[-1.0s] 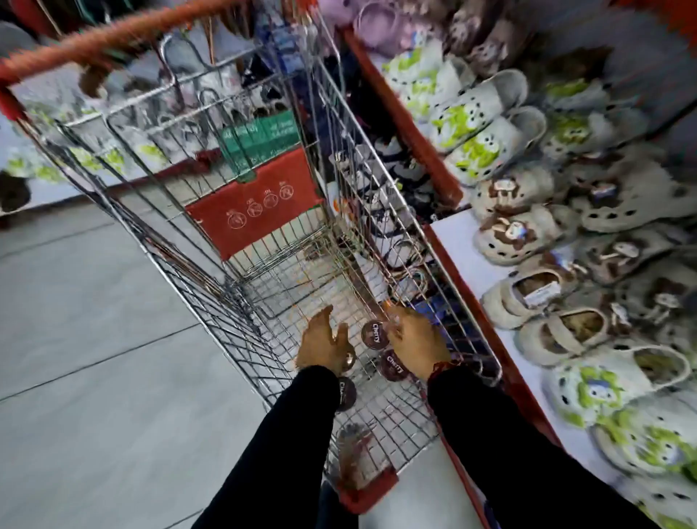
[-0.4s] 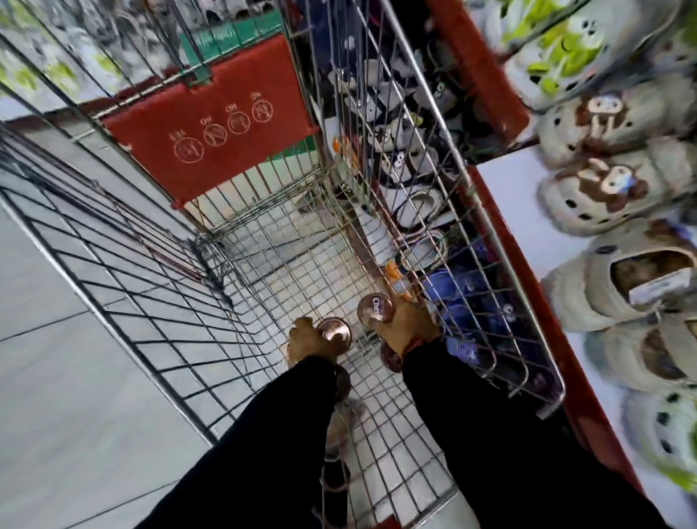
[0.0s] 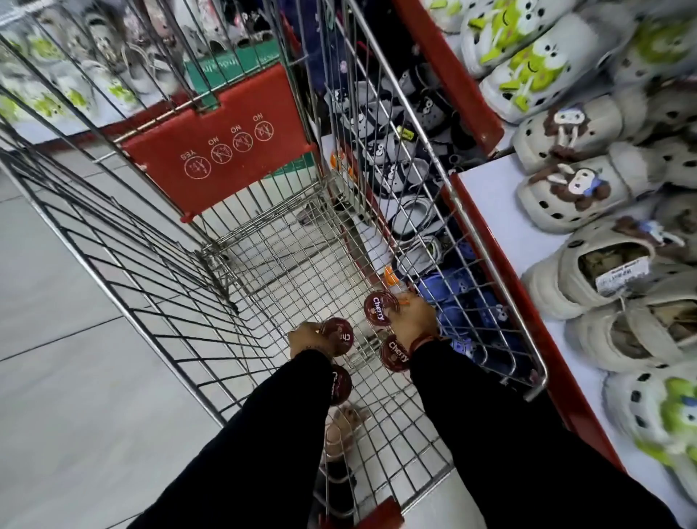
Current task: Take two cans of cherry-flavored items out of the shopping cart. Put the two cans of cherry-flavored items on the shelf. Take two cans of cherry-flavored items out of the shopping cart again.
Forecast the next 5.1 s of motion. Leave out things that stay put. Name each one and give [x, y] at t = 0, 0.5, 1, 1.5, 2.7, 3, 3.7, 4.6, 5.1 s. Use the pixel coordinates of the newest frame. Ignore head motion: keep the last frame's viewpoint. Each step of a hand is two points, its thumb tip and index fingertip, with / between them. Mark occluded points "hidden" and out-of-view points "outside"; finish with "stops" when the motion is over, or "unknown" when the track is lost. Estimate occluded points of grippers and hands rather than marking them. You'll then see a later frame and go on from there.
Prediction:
round dark red Cherry tin: [337, 336] [390, 351] outside hidden hidden hidden hidden hidden hidden
round dark red Cherry tin: [380, 308] [420, 306] outside hidden hidden hidden hidden hidden hidden
right hand: [387, 314]/[395, 299] [436, 319]/[439, 310] outside unknown

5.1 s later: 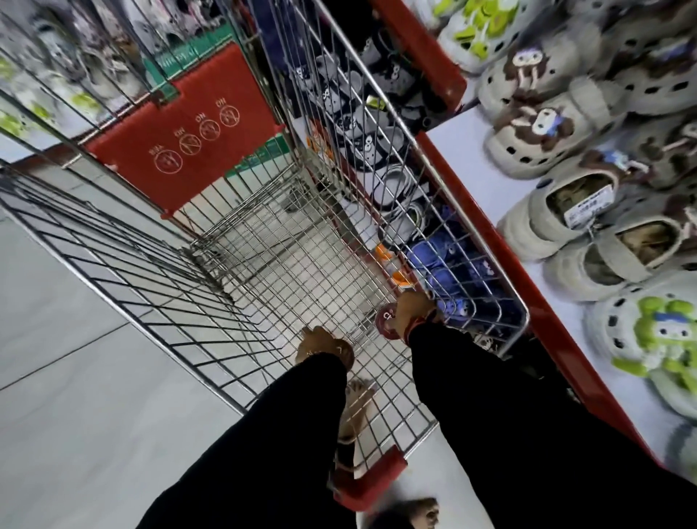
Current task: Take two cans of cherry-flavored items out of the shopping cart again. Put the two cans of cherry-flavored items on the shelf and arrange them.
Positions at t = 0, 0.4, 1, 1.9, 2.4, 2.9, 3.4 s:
round dark red Cherry tin: [343, 353] [334, 323] [614, 253] hidden hidden hidden hidden
round dark red Cherry tin: [389, 321] [396, 303] outside hidden hidden hidden hidden
left hand: [340, 346]/[317, 336] [330, 319]/[316, 322] [580, 256]/[554, 265] unknown
right hand: [388, 324]/[408, 306] [409, 299]/[423, 300] outside unknown

